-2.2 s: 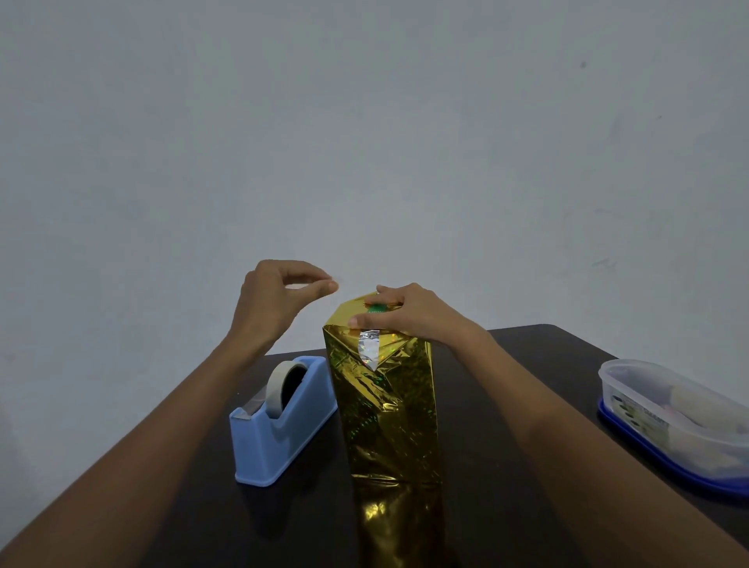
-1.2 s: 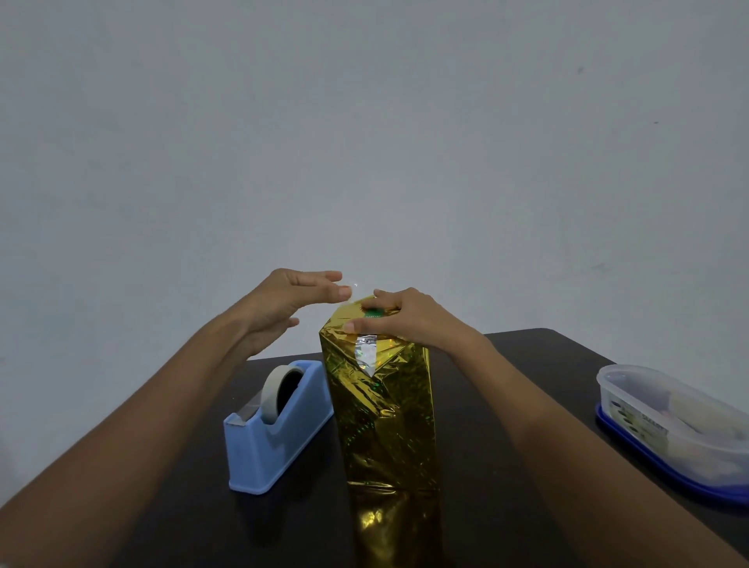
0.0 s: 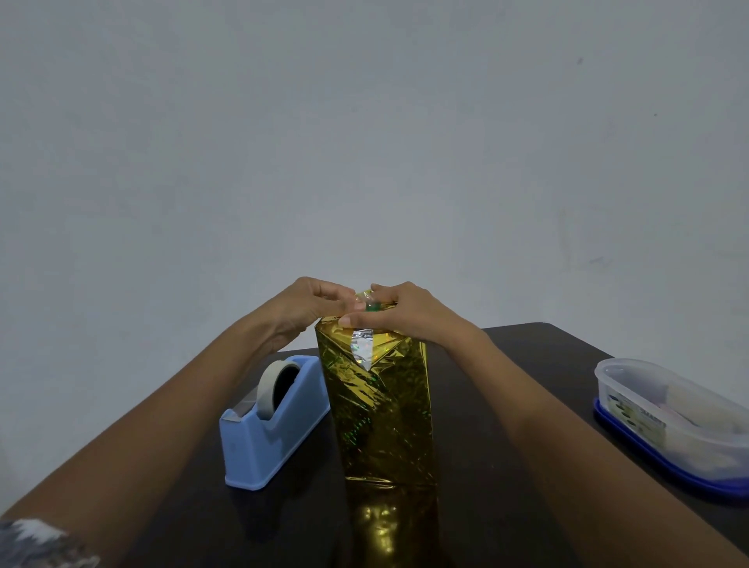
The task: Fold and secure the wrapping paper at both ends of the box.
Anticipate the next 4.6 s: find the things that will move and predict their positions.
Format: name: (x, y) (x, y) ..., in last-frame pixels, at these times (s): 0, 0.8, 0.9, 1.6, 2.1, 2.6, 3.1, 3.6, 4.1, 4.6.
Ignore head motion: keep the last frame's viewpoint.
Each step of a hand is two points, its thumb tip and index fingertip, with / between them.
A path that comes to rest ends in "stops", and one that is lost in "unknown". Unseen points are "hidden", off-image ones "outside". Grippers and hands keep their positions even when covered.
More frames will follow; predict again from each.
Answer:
gold foil-wrapped box: (380, 395) (380, 394) (382, 392) (382, 392) (392, 405) (382, 388) stops
left hand: (362, 308)/(364, 307) (334, 245)/(358, 296) (314, 252)/(350, 278) (328, 241)/(334, 249) (380, 357)/(372, 323) (371, 323)/(370, 297) (360, 257)/(366, 255) (347, 321)/(347, 312) (348, 303)/(352, 299) (355, 300)/(331, 280)
right hand: (342, 320)/(346, 306) (403, 276)/(412, 249) (411, 327)/(427, 277) (377, 371)/(422, 287) (415, 338)/(414, 323) (391, 362)/(402, 303) (390, 364)/(397, 301) (394, 351)/(423, 284) (380, 322)/(434, 273) (382, 319)/(434, 272)

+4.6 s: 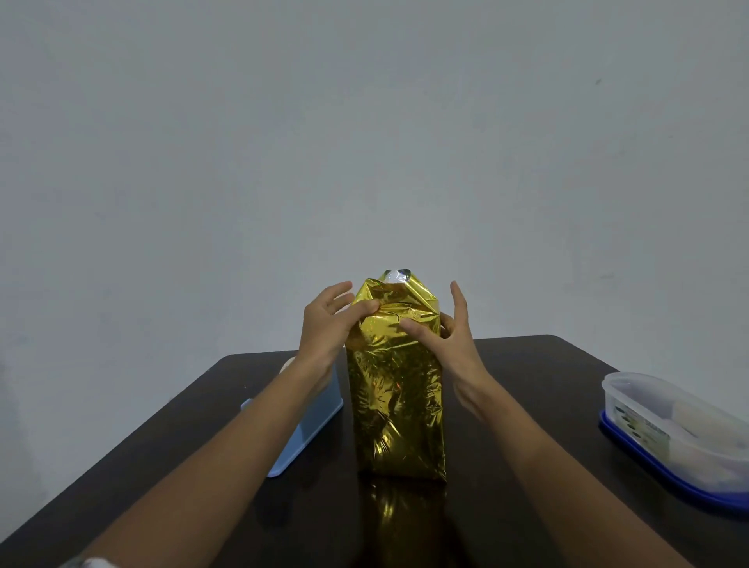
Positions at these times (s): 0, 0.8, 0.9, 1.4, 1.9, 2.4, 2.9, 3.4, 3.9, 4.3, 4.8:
left hand: (376, 302)/(353, 282) (359, 300)/(362, 291) (359, 298)/(363, 290) (361, 297)/(372, 293) (361, 298)/(352, 292) (362, 296)/(367, 292) (365, 294)/(366, 290) (363, 291)/(370, 288) (365, 290)/(370, 287) (366, 293)/(374, 292) (372, 299)/(379, 297)
right hand: (401, 321)/(450, 279) (412, 295)/(410, 291) (411, 293)/(406, 292) (368, 279)/(366, 272) (360, 281)/(365, 289) (370, 273)/(370, 268) (373, 279)/(374, 283) (374, 278)/(375, 285) (395, 301)/(426, 270) (400, 300)/(424, 270) (404, 301)/(429, 270)

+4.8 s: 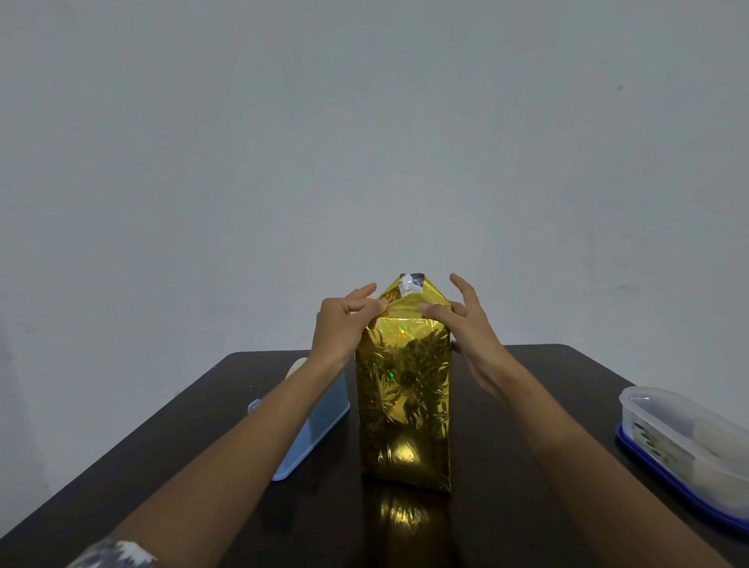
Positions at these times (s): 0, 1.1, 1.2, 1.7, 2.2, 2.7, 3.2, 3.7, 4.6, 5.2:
left hand: (386, 302)/(394, 301) (378, 309)/(380, 309) (375, 308)/(379, 310) (377, 306)/(372, 295) (381, 310)/(377, 315) (385, 307)/(381, 313) (383, 304)/(378, 314) (381, 304)/(364, 307) (381, 303)/(361, 309) (380, 306)/(356, 307)
right hand: (419, 305)/(445, 274) (423, 252)/(409, 272) (436, 252)/(408, 267) (407, 308)/(453, 272) (421, 303)/(450, 281) (426, 307)/(449, 290) (424, 292)/(428, 303) (431, 269)/(430, 267) (415, 290)/(423, 302) (416, 277)/(443, 306)

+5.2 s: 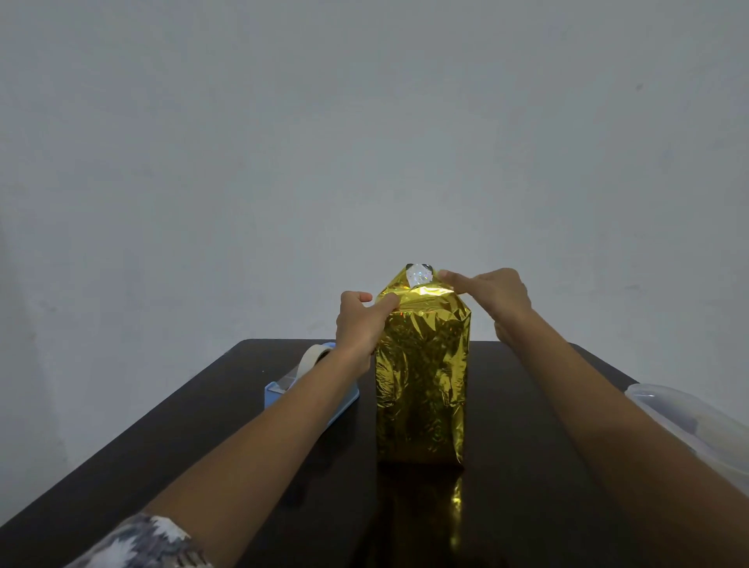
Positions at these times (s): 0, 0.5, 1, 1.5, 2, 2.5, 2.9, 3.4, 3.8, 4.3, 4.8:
left hand: (394, 296)/(370, 297) (395, 297)/(371, 296) (395, 297)/(369, 296) (397, 296)/(376, 301) (406, 296)/(376, 299) (406, 299)/(388, 304) (400, 286)/(382, 302) (299, 384)/(286, 392) (298, 367)/(297, 370) (287, 363)/(286, 374) (279, 375)/(277, 379)
right hand: (430, 269)/(455, 299) (454, 265)/(461, 259) (442, 300)/(460, 288) (429, 297)/(432, 300) (425, 271)/(432, 293) (411, 300)/(422, 311) (413, 305)/(417, 309) (412, 305)/(418, 308) (413, 304)/(418, 306) stops

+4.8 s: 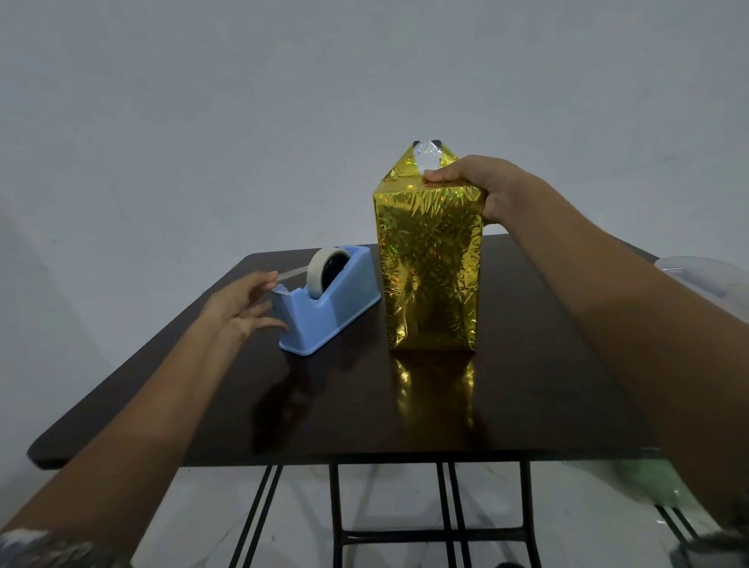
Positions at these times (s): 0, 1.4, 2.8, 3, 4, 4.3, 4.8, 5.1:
piece of clear tape: (289, 275) (270, 293) (415, 181) (414, 181) hidden hidden hidden hidden
left hand: (282, 279)/(280, 284) (275, 293)/(277, 311) (423, 171)/(402, 165) (417, 175)/(415, 182) (404, 168)/(382, 194) (399, 187)/(390, 195) (333, 190)/(333, 206) (309, 278)/(296, 293)
right hand: (416, 184)/(423, 189) (421, 190)/(430, 190) (416, 185)/(429, 186) (415, 184)/(443, 176) (419, 184)/(440, 177) (419, 181)/(442, 174) (482, 112)/(473, 149) (297, 229)/(298, 209)

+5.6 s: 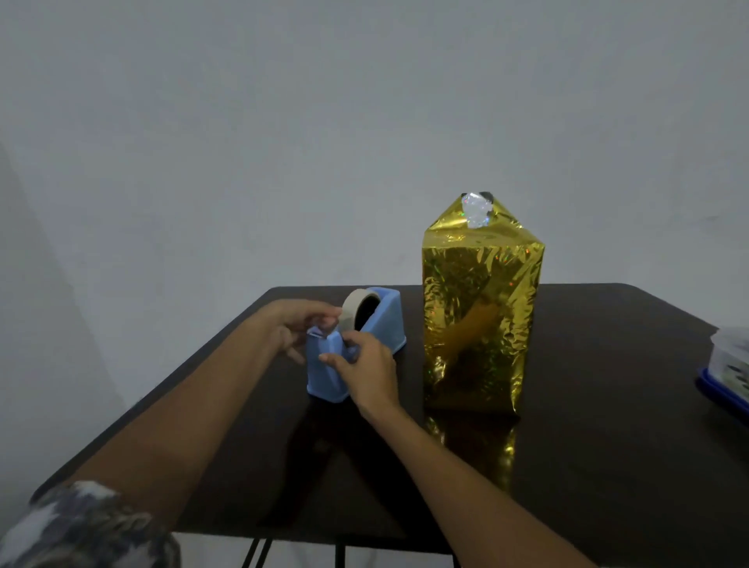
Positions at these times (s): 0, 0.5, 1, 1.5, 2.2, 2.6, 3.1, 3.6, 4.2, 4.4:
piece of clear tape: (335, 319) (322, 330) (301, 356) (501, 209) (521, 223) (519, 223) (520, 229) (507, 235) hidden hidden
left hand: (343, 315)/(337, 326) (313, 340)/(315, 342) (307, 361)/(306, 364) (517, 202)/(505, 203) (536, 224)/(507, 225) (520, 227)/(509, 228) (520, 224)/(525, 223) (514, 222)/(468, 187) (530, 203)/(448, 207) (495, 230)/(464, 235)
right hand: (317, 350)/(336, 340) (319, 350)/(334, 336) (329, 353)/(341, 310) (485, 275)/(553, 206) (484, 280)/(546, 214) (484, 281)/(546, 213) (485, 279)/(549, 209) (491, 280)/(547, 209) (484, 282)/(543, 210) (483, 283)/(547, 213)

